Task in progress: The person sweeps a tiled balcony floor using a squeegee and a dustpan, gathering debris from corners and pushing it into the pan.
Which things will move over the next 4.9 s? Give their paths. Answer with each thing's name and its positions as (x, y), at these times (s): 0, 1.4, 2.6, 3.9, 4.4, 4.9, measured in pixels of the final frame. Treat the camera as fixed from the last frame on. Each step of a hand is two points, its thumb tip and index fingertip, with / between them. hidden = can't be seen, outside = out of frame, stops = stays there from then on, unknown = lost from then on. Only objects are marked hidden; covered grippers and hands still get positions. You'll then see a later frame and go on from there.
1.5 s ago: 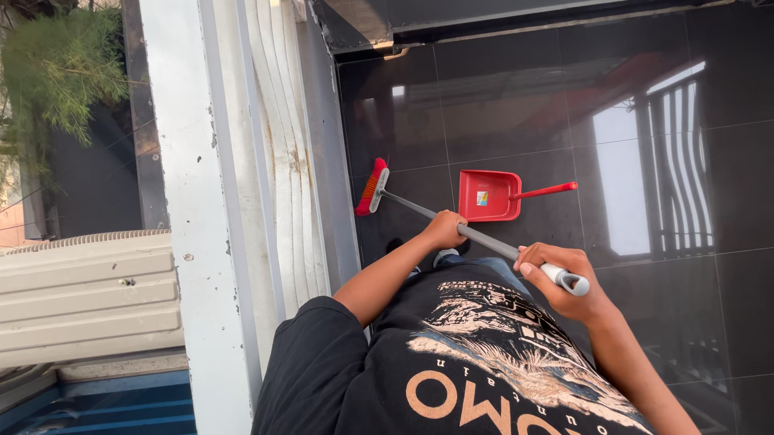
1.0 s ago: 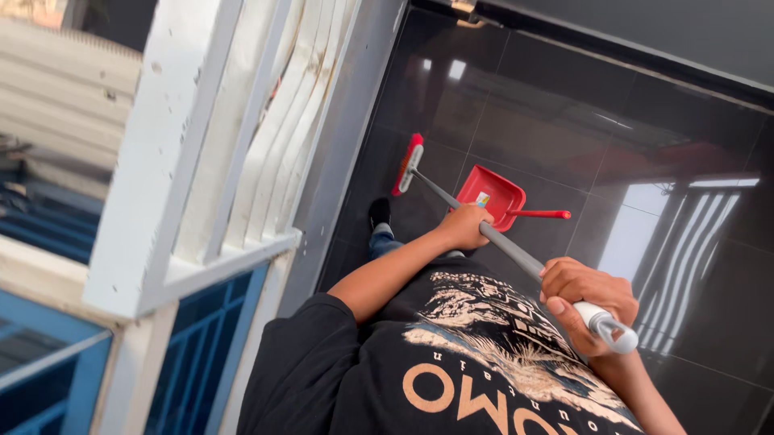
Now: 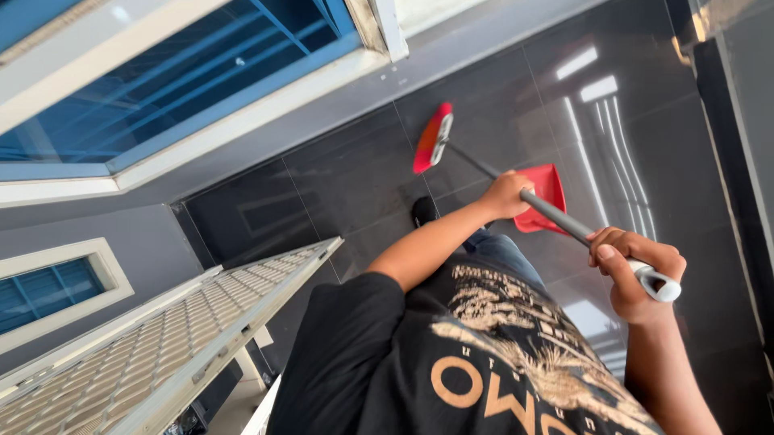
red broom with grey handle: (532, 199) (620, 212) (700, 294) (482, 237) (333, 255) (244, 248)
left hand: (531, 198)/(525, 199) (581, 208)/(577, 204) (656, 286)/(646, 279) (472, 220)/(462, 217) (341, 242)/(334, 237) (257, 234)/(245, 230)
right hand: (607, 247)/(611, 273) outside/(754, 301) outside (588, 291)/(582, 289) (374, 283)/(375, 280) (268, 275)/(271, 271)

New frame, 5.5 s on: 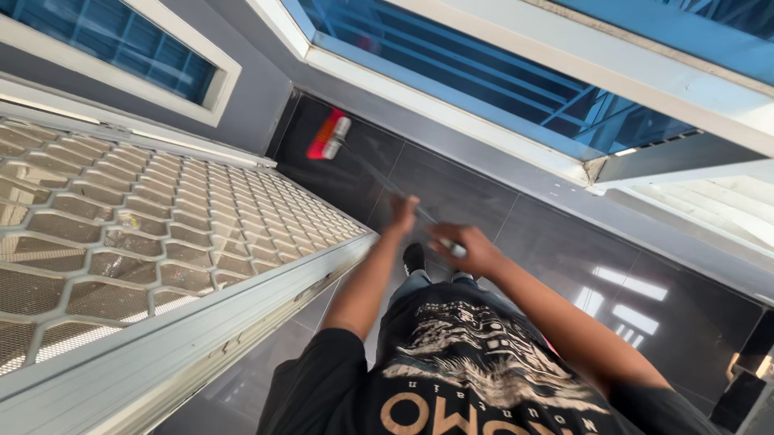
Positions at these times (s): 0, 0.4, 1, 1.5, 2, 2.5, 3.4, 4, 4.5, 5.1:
red broom with grey handle: (389, 191) (420, 205) (333, 135) (429, 180) (338, 136) (447, 185) (458, 195) (353, 152) (422, 189) (363, 173)
left hand: (410, 190)/(410, 191) (448, 208)/(446, 205) (359, 135)/(351, 131) (448, 168)/(443, 171) (378, 135)/(376, 118) (464, 184)/(474, 179) (472, 189)/(467, 200) (388, 138)/(387, 153) (440, 182)/(456, 173) (400, 169)/(393, 181)
right hand: (434, 249)/(431, 235) (488, 278)/(490, 274) (378, 181)/(382, 179) (467, 210)/(463, 203) (387, 184)/(389, 180) (490, 214)/(489, 218) (507, 228)/(497, 218) (397, 189)/(394, 184) (468, 218)/(464, 216) (410, 207)/(408, 203)

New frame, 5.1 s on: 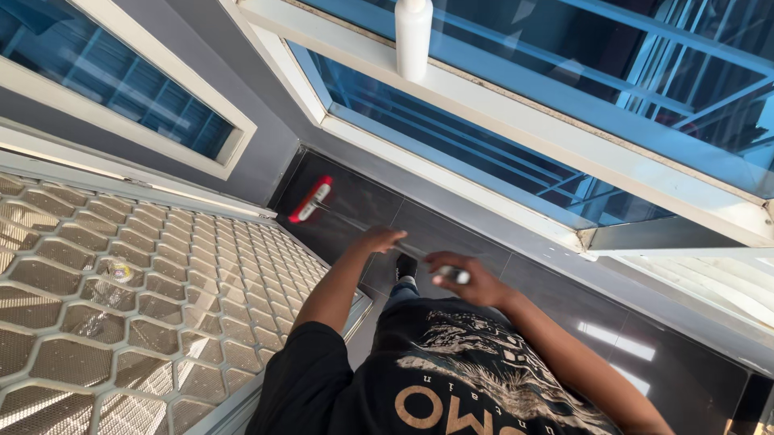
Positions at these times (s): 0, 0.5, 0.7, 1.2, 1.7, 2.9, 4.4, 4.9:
red broom with grey handle: (381, 238) (422, 264) (484, 296) (469, 333) (511, 403) (509, 403) outside (508, 405)
left hand: (412, 232)/(404, 243) (445, 257)/(445, 255) (494, 272)/(479, 296) (473, 300)/(470, 314) (518, 363)/(490, 378) (507, 357)/(494, 371) outside (506, 367)/(499, 367)
right hand: (434, 279)/(431, 274) (489, 298)/(487, 303) (557, 330)/(550, 343) (531, 388)/(539, 400) outside outside outside outside

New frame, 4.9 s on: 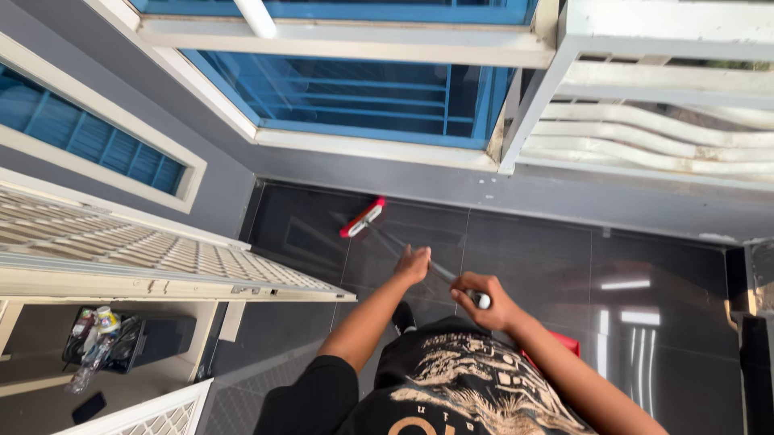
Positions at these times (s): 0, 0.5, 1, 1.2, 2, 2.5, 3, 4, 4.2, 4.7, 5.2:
red broom with grey handle: (426, 262) (491, 294) (489, 286) (518, 304) (437, 346) (482, 385) (480, 366) (436, 302) (488, 296) (552, 303) (510, 268)
left hand: (436, 253)/(433, 259) (508, 286)/(495, 298) (499, 268)/(496, 281) (528, 289)/(519, 303) (454, 322)/(452, 333) (496, 370)/(502, 365) (489, 344)/(488, 343) (451, 279)/(439, 288) (502, 283)/(491, 294) (545, 318)/(561, 300) (523, 266)/(506, 283)
right hand: (453, 293)/(453, 291) (527, 329)/(535, 331) (518, 320)/(522, 323) (553, 341)/(558, 342) (468, 406)/(474, 415) outside (530, 420)/(542, 434) (487, 327)/(488, 333) (537, 314)/(543, 325) (601, 336)/(606, 348) (569, 291)/(570, 305)

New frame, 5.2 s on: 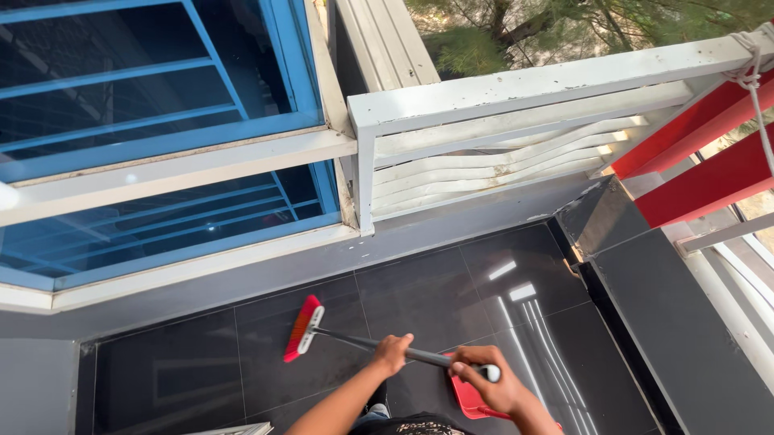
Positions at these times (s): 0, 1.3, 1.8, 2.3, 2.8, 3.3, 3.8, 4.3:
red broom with grey handle: (399, 350) (482, 362) (507, 336) (563, 359) (515, 350) (587, 407) (548, 348) outside
left hand: (411, 333)/(405, 356) (476, 359)/(462, 364) (488, 337)/(475, 337) (540, 365)/(533, 362) (498, 352)/(486, 352) (561, 411)/(545, 402) (514, 352)/(512, 349) outside
right hand: (452, 365)/(460, 376) (559, 390)/(554, 404) (579, 382)/(580, 395) (652, 412)/(635, 417) (587, 393)/(579, 401) outside (606, 413)/(603, 416) outside

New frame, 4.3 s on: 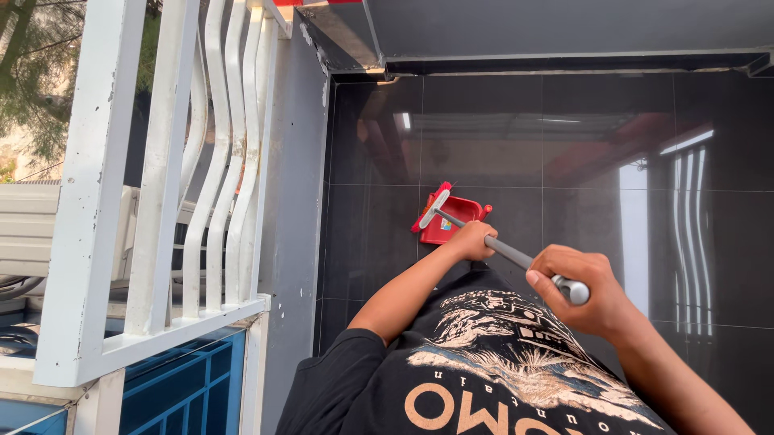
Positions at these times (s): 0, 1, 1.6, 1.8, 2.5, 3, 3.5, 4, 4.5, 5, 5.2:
red broom with grey handle: (489, 242) (434, 235) (355, 281) (347, 292) (454, 208) (700, 253) outside outside outside outside outside
red long-handled dustpan: (453, 220) (453, 220) (453, 220) (453, 218) (510, 228) (606, 309) (644, 432) outside outside outside outside
left hand: (492, 247)/(486, 245) (454, 238)/(440, 240) (387, 254)/(385, 269) (377, 264)/(375, 281) (486, 213)/(467, 223) (730, 293)/(694, 280) outside outside outside outside outside
right hand: (532, 276)/(539, 283) (510, 264)/(513, 225) (479, 219)/(498, 194) (469, 210)/(479, 196) (593, 268)/(588, 268) (716, 402)/(697, 399) outside outside outside outside outside

